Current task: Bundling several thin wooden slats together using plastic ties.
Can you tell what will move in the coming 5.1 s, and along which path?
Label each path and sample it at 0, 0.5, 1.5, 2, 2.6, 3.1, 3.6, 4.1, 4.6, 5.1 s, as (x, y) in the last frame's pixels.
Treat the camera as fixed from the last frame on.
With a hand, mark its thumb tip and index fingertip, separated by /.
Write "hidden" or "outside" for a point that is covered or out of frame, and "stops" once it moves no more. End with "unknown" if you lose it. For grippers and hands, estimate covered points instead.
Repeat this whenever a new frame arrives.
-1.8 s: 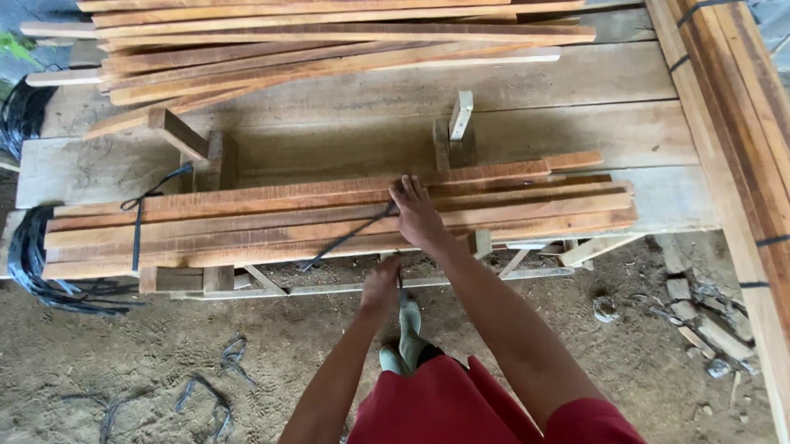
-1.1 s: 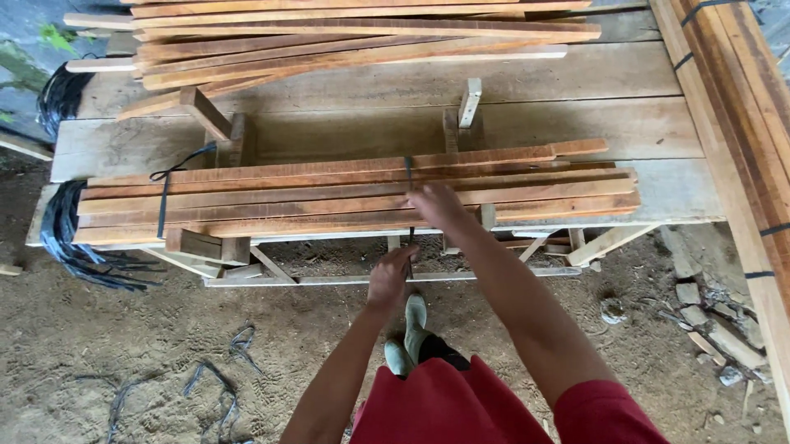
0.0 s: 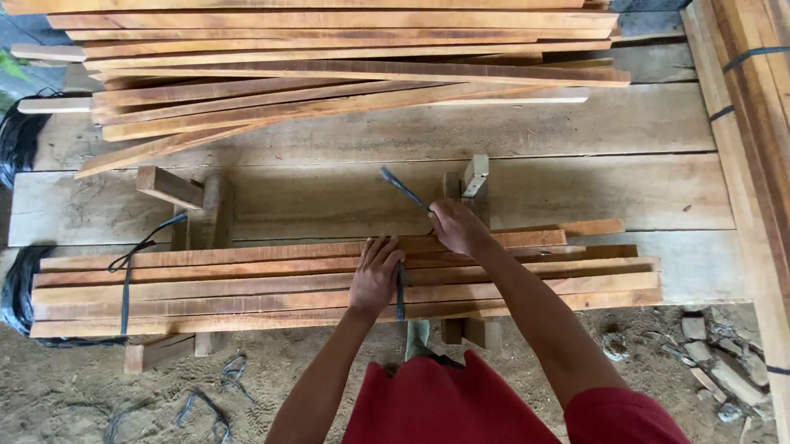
black plastic tie: (402, 265) (408, 270) (418, 267) (420, 268) (417, 287) (418, 280) (425, 275) (418, 266) (419, 266) (421, 275)
left hand: (404, 258)/(404, 254) (415, 267)/(416, 262) (419, 253)/(414, 278) (420, 254)/(419, 254) (416, 255)/(417, 263) (409, 236)/(412, 249) (392, 241)/(391, 254) (391, 219)/(401, 224) (405, 221)/(417, 232) (411, 257)/(410, 250)
right hand: (432, 213)/(432, 214) (420, 212)/(424, 221) (416, 229)/(415, 216) (418, 245)/(426, 251) (436, 259)/(427, 255) (432, 244)/(420, 245) (446, 252)/(435, 248) (414, 203)/(416, 217) (423, 187)/(425, 197) (412, 194)/(414, 210)

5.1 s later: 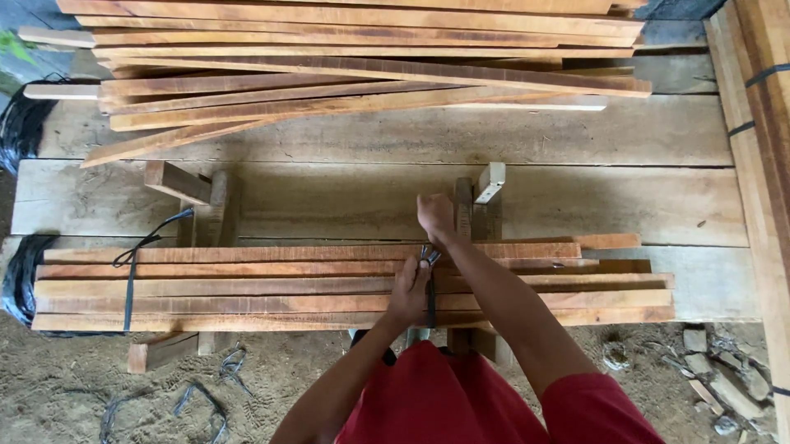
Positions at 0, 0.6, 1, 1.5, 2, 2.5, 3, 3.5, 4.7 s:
left hand: (423, 265)/(421, 257) (416, 261)/(430, 264) (413, 251)/(418, 252) (415, 262)/(420, 283) (423, 265)/(435, 267) (412, 244)/(416, 254) (425, 271)/(434, 263) (428, 268)/(435, 275) (423, 261)/(431, 268)
right hand: (423, 197)/(425, 213) (413, 203)/(420, 213) (430, 211)/(426, 224) (434, 203)/(437, 216) (418, 211)/(423, 220) (419, 202)/(422, 215) (410, 212)/(414, 225) (413, 211)/(419, 225) (429, 200)/(431, 212)

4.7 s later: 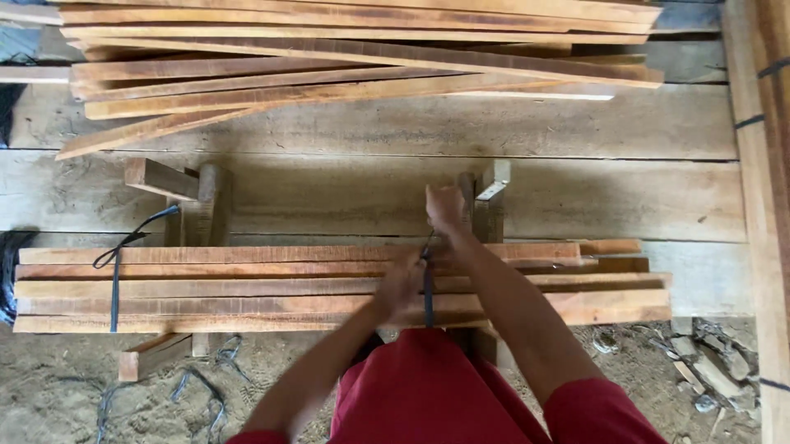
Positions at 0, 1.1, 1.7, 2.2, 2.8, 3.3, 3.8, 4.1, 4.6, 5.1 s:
black plastic tie: (428, 281) (441, 287) (438, 291) (440, 297) (439, 293) (438, 293) (441, 295) (441, 293) (443, 295) (440, 285)
left hand: (429, 257)/(436, 263) (433, 239)/(425, 250) (435, 236)/(430, 249) (447, 251)/(434, 246) (443, 244)/(434, 245) (437, 248)/(432, 242) (434, 245)/(430, 235) (433, 247)/(426, 242) (426, 254)/(426, 236) (417, 244)/(413, 215)
right hand: (431, 190)/(433, 202) (441, 264)/(442, 262) (458, 237)/(445, 239) (427, 218)/(421, 227) (443, 264)/(440, 239) (440, 258)/(436, 244) (444, 261)/(439, 253) (441, 251)/(437, 247) (445, 251)/(448, 254) (447, 244)/(443, 245)

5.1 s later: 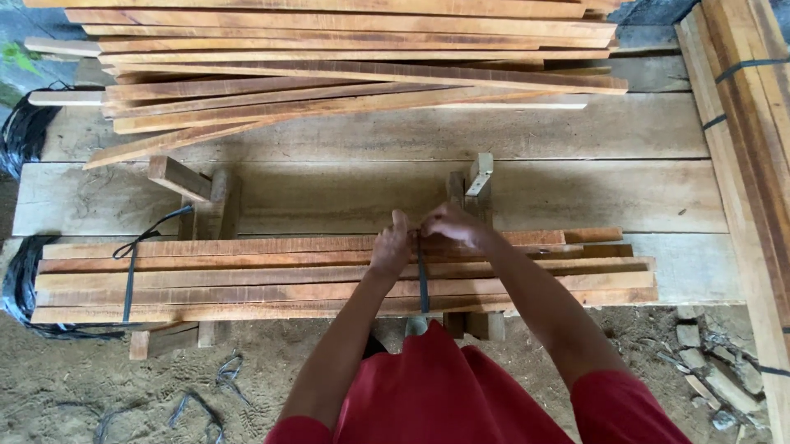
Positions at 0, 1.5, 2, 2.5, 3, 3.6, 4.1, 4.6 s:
bundle of thin wooden slats: (346, 275) (346, 275) (346, 275) (344, 286) (337, 289) (305, 301) (315, 284) (322, 249)
black plastic tie: (422, 275) (419, 280) (420, 280) (422, 279) (422, 280) (396, 262) (411, 256) (413, 223)
left hand: (401, 242)/(396, 213) (417, 236)/(409, 236) (420, 245)/(411, 253) (398, 248)/(392, 247) (265, 259)/(250, 242) (265, 329)/(252, 272) (250, 307)/(262, 268) (250, 274)/(266, 234)
right hand: (427, 235)/(424, 237) (407, 212)/(414, 219) (403, 198)/(411, 218) (420, 207)/(426, 210) (424, 231)/(441, 222) (387, 305)/(408, 266) (427, 295)/(404, 266) (427, 269)/(402, 232)

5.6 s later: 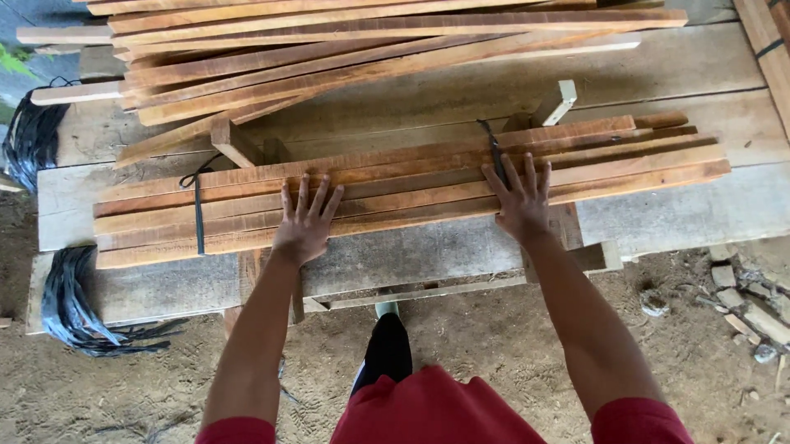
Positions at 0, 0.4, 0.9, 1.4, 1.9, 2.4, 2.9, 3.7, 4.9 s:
bundle of thin wooden slats: (411, 187) (402, 194) (410, 183) (415, 188) (412, 166) (421, 141) (424, 146) (424, 145) (444, 153)
black plastic tie: (496, 154) (490, 166) (496, 156) (499, 162) (494, 137) (522, 130) (521, 135) (506, 153) (530, 134)
left hand: (314, 240)/(335, 191) (318, 231)/(340, 184) (319, 227)/(338, 178) (319, 227)/(342, 180) (309, 202)/(330, 162) (318, 171)/(311, 125) (387, 168)/(394, 124) (320, 175)/(320, 135) (413, 169)/(415, 127)
right hand: (496, 214)/(477, 173) (498, 209)/(483, 172) (500, 210)/(483, 165) (505, 216)/(485, 169) (524, 177)/(497, 150) (496, 155)/(506, 109) (420, 162)/(417, 120) (503, 154)/(512, 122) (462, 165)/(458, 127)

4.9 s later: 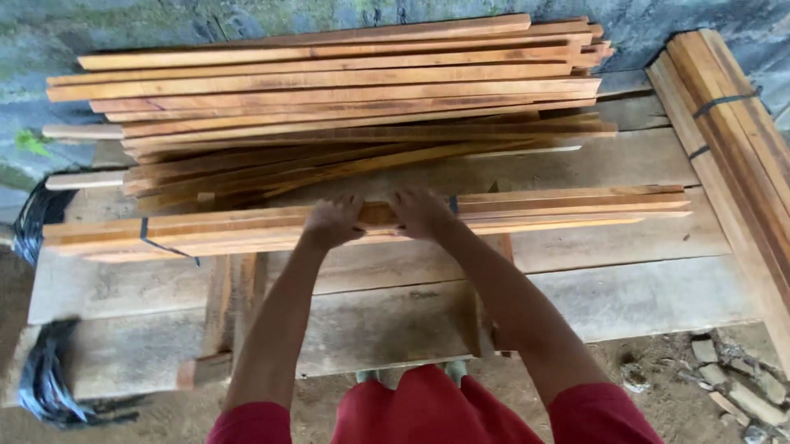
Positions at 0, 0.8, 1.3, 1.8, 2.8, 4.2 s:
bundle of thin wooden slats: (377, 222) (377, 218) (385, 218) (372, 221) (351, 218) (351, 237)
black plastic tie: (453, 205) hidden hidden hidden (447, 199) (449, 230)
left hand: (357, 234)/(357, 198) (459, 226)/(456, 194) (462, 222)/(461, 191) (467, 222)/(471, 188) (288, 237)/(283, 199) (282, 251)/(280, 231)
right hand: (399, 230)/(394, 197) (561, 216)/(557, 188) (563, 213)/(553, 185) (507, 232)/(506, 185) (380, 230)/(391, 199) (389, 246)/(390, 224)

